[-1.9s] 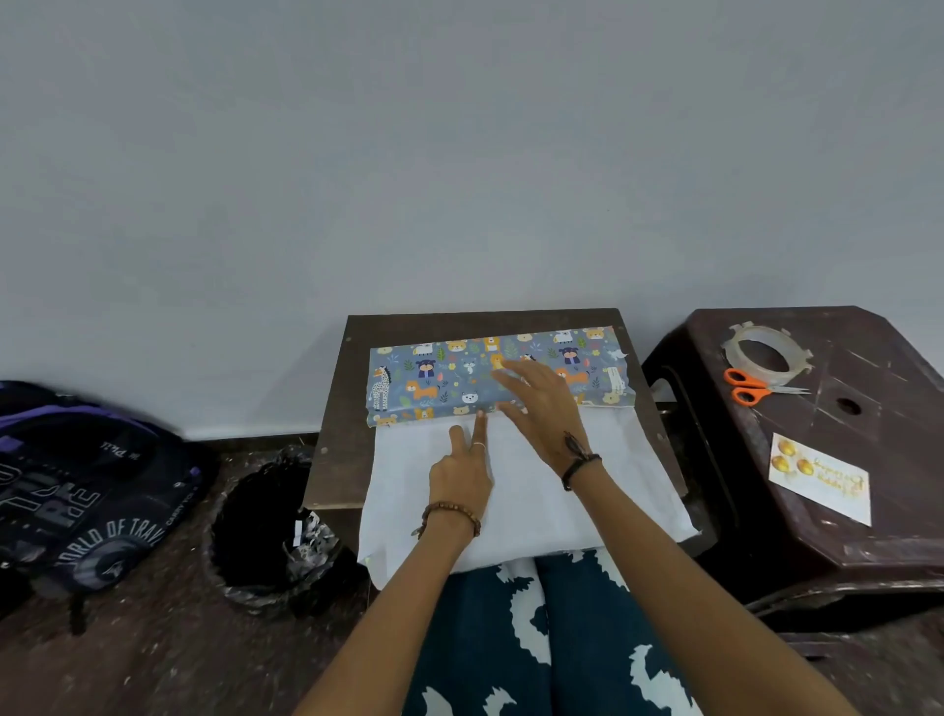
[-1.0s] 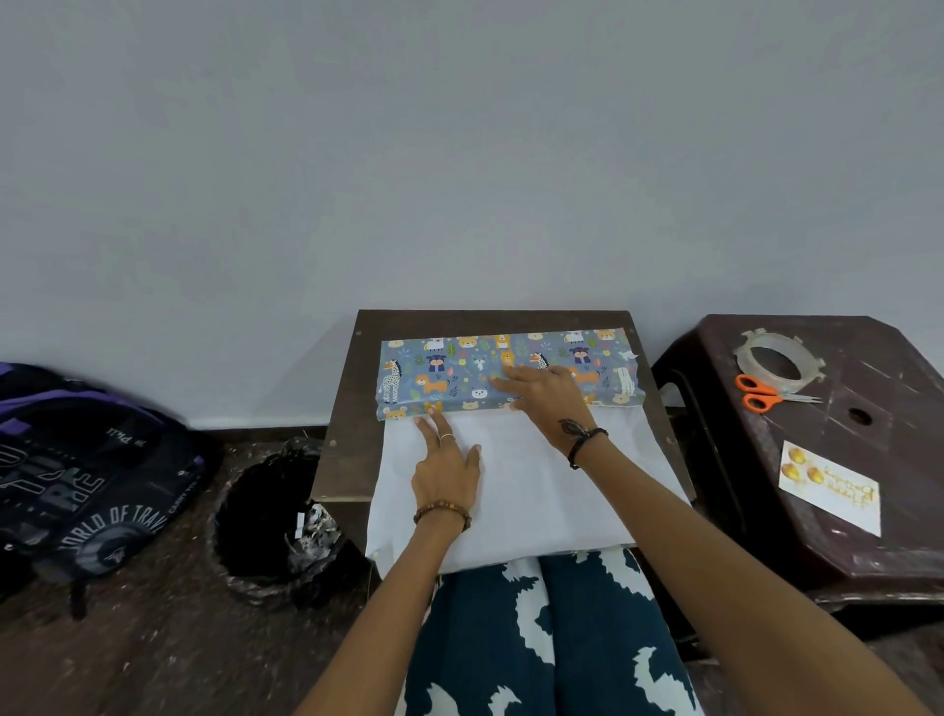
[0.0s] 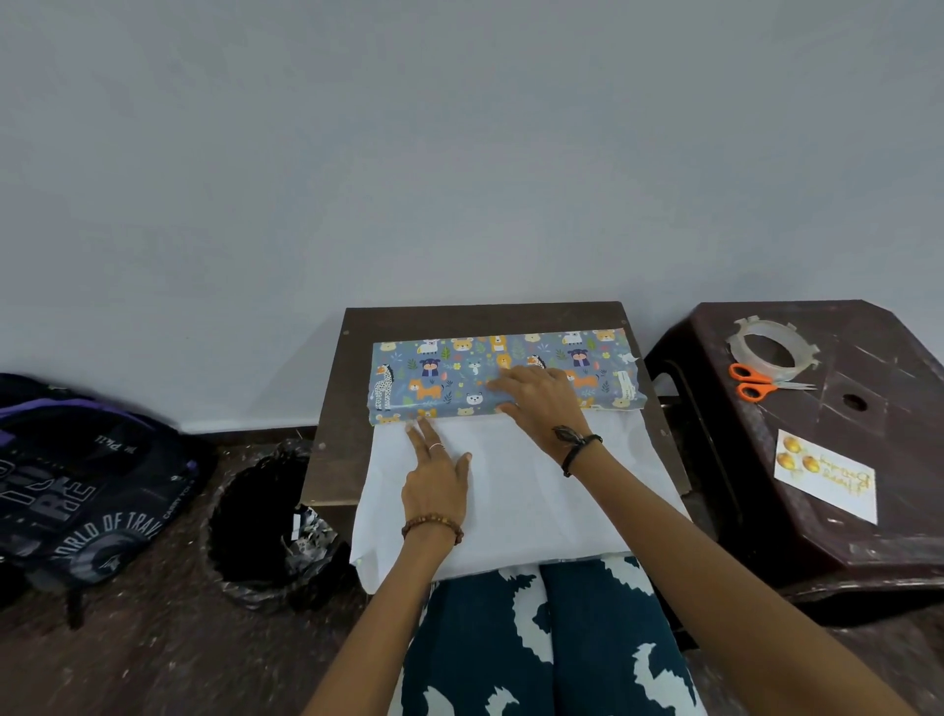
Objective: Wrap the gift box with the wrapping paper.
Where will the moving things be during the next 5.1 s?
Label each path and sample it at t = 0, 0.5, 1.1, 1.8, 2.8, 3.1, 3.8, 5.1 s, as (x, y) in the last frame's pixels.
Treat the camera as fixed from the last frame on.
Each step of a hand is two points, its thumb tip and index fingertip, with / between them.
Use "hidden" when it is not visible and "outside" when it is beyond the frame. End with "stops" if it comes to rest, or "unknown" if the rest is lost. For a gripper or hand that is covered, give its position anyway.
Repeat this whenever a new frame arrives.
gift box in blue animal-print wrapping paper: (503, 378) (505, 378) (504, 379) (504, 380) (505, 378) (506, 378) (508, 381) (444, 381)
left hand: (464, 450)/(419, 414) (427, 451)/(375, 403) (380, 425)/(386, 425) (405, 435)/(395, 420) (435, 447)/(395, 392) (438, 454)/(434, 380) (474, 400)/(481, 356) (653, 324)/(652, 321)
right hand: (500, 398)/(489, 379) (497, 398)/(491, 381) (496, 399)/(490, 381) (500, 393)/(492, 377) (502, 399)/(493, 380) (502, 394)/(491, 377) (592, 387)/(625, 372) (735, 334)/(728, 331)

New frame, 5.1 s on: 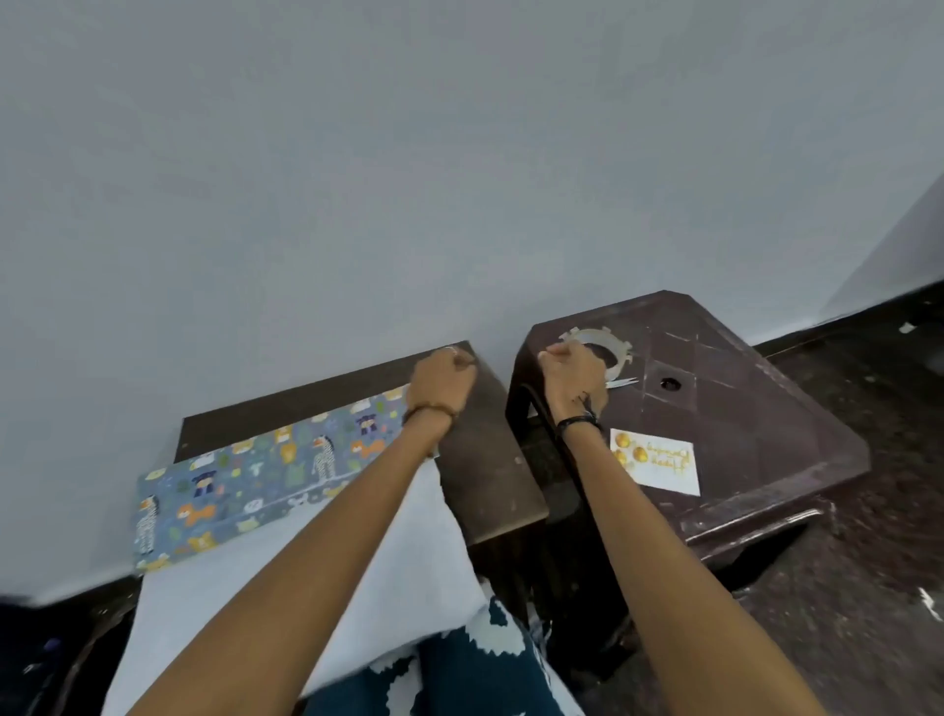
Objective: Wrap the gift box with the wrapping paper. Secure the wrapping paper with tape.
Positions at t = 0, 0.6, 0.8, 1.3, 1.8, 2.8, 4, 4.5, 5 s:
roll of clear tape: (599, 353) (583, 357) (565, 344) (460, 385) stops
left hand: (468, 365)/(472, 360) (558, 337)/(538, 338) (531, 316)/(518, 325) (438, 339)/(414, 339) (547, 412)/(550, 380) (331, 548)/(338, 510) stops
right hand: (546, 353)/(543, 352) (602, 332)/(631, 327) (592, 322)/(614, 325) (474, 363)/(501, 336) (561, 381)/(578, 378) (345, 475)/(333, 457) (317, 496)/(299, 489) (304, 488)/(286, 471) (307, 492)/(289, 472)

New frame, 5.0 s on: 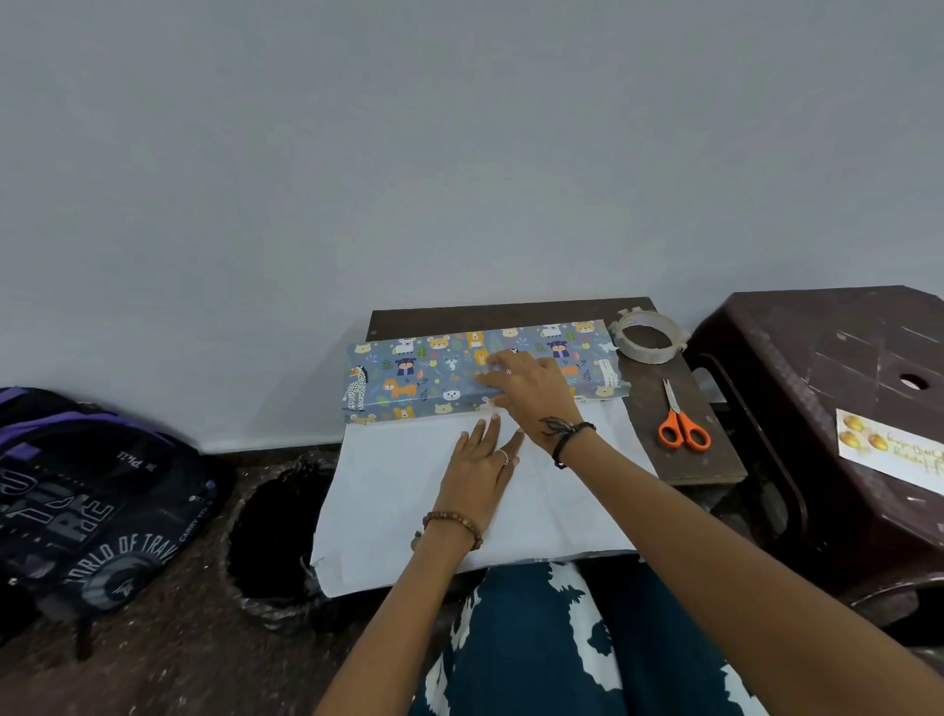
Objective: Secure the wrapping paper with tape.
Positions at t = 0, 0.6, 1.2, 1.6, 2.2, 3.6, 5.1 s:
left hand: (519, 445)/(515, 423) (483, 404)/(473, 410) (470, 385)/(471, 374) (474, 385)/(473, 370) (476, 383)/(472, 367) (479, 399)/(472, 368) (485, 427)/(474, 366)
right hand: (494, 392)/(478, 371) (492, 392)/(487, 360) (582, 337)/(560, 328) (623, 320)/(635, 312) (629, 330)/(631, 334) (500, 399)/(504, 403) (513, 374)/(505, 345)

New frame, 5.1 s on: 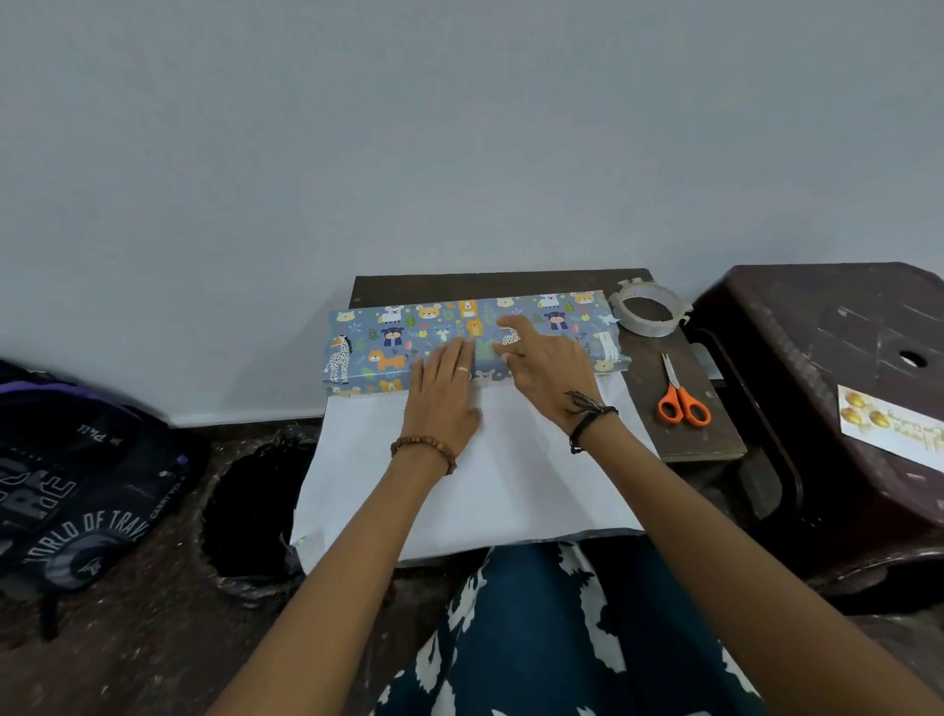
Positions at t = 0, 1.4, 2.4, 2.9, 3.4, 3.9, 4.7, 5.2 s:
gift box in blue animal-print wrapping paper: (472, 347) (477, 325) (488, 355) (489, 304) (485, 370) (470, 382) (482, 393) (475, 398)
left hand: (478, 401)/(467, 337) (513, 361)/(492, 307) (496, 353)/(432, 336) (492, 267)/(490, 306) (446, 341)/(462, 360) (447, 348)/(425, 342) (451, 352)/(464, 338) (451, 385)/(430, 349)
right hand: (508, 345)/(501, 314) (525, 296)/(550, 291) (536, 353)/(524, 363) (539, 332)/(559, 320) (509, 376)/(499, 346) (495, 409)/(507, 368) (474, 398)/(478, 357) (486, 377)/(486, 337)

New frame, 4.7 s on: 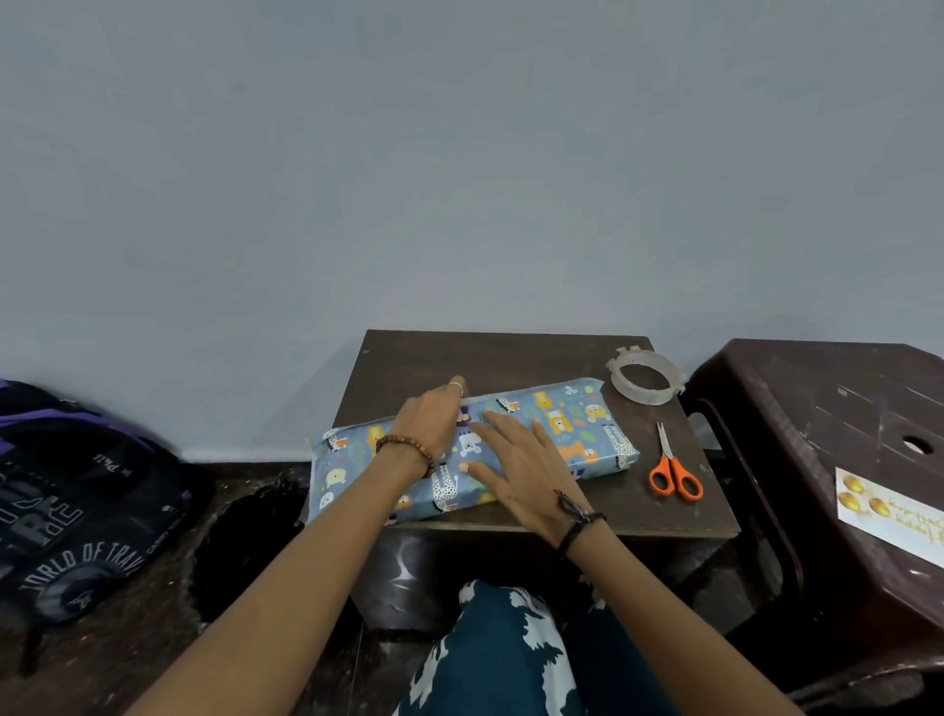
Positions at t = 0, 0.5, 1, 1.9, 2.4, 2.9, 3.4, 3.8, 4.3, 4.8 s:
left hand: (444, 408)/(459, 395) (440, 441)/(425, 404) (438, 425)/(430, 392) (471, 443)/(450, 406) (476, 426)/(450, 423) (472, 431)/(455, 398) (463, 434)/(465, 398) (483, 421)/(476, 392) (494, 387)/(500, 376) (487, 410)/(495, 383)
right hand: (461, 456)/(470, 415) (476, 435)/(480, 396) (459, 419)/(456, 378) (474, 385)/(463, 390) (481, 406)/(484, 412) (485, 427)/(481, 404) (560, 407)/(573, 378) (507, 422)/(511, 413) (497, 439)/(507, 424) (492, 446)/(514, 404)

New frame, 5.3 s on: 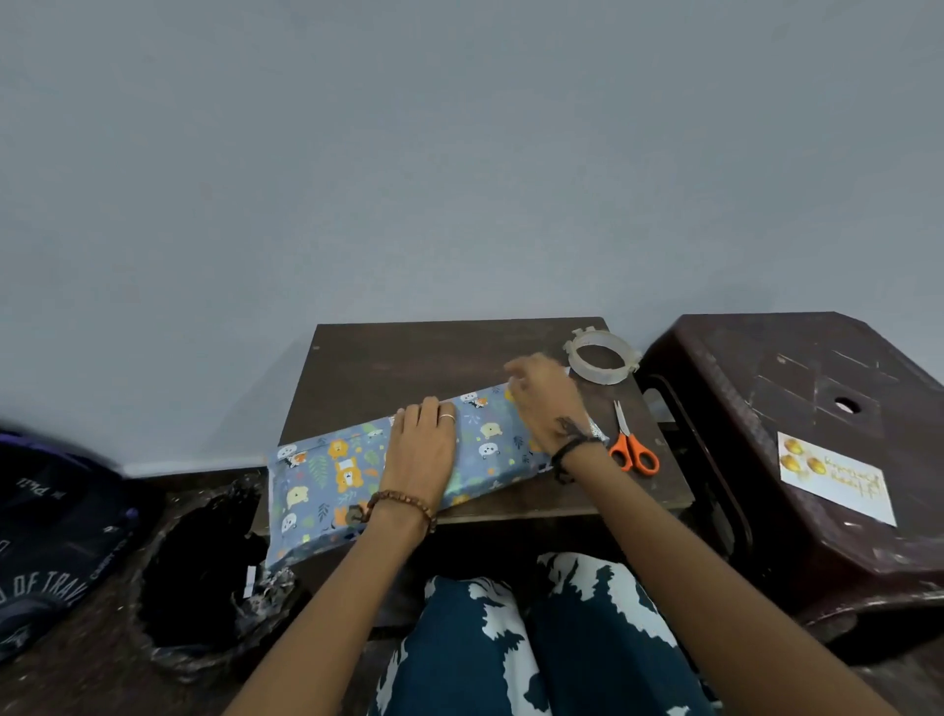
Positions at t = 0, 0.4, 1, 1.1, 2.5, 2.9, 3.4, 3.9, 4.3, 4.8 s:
roll of clear tape: (600, 356) (589, 349) (574, 343) (575, 343) (561, 342) stops
left hand: (435, 420)/(447, 396) (430, 418)/(443, 389) (429, 423)/(442, 389) (429, 423)/(444, 390) (416, 456)/(421, 430) (407, 433)/(410, 385) (413, 427)/(423, 410) (415, 434)/(424, 413) (421, 433)/(425, 417) (438, 429)/(426, 402)
right hand: (519, 374)/(510, 370) (567, 341)/(578, 332) (536, 344)/(555, 322) (549, 338)/(558, 322) (435, 395)/(439, 402) (439, 398)/(440, 404) (430, 401)/(444, 401) (474, 367)/(458, 363) (447, 413)/(437, 396) (447, 419)/(440, 384)

